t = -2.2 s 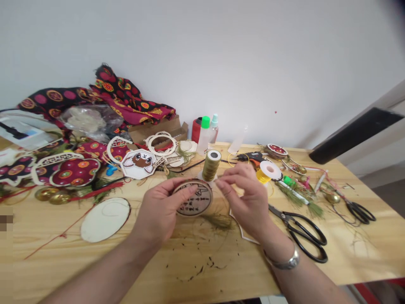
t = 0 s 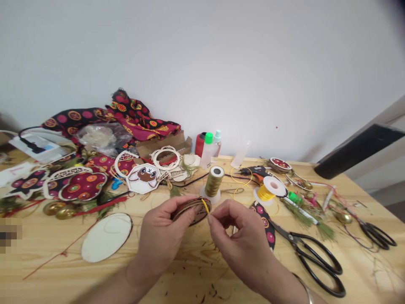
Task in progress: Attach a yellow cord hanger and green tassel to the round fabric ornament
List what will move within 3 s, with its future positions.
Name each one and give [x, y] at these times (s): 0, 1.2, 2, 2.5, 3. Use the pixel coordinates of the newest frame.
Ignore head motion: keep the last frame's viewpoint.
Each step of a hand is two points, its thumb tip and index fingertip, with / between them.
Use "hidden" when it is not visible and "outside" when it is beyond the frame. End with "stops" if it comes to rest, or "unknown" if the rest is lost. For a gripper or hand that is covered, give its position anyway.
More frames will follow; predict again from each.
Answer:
green tassel with yellow cord: [212, 221] [219, 217] [216, 211] [215, 216] [218, 219]
left hand: [200, 205]/[199, 200] [201, 203]/[198, 197] [205, 207]/[203, 202] [206, 210]/[206, 205] [203, 212]/[207, 204]
right hand: [212, 219]/[213, 226] [216, 208]/[210, 209] [217, 206]/[214, 212] [212, 211]/[214, 218] [213, 211]/[217, 218]

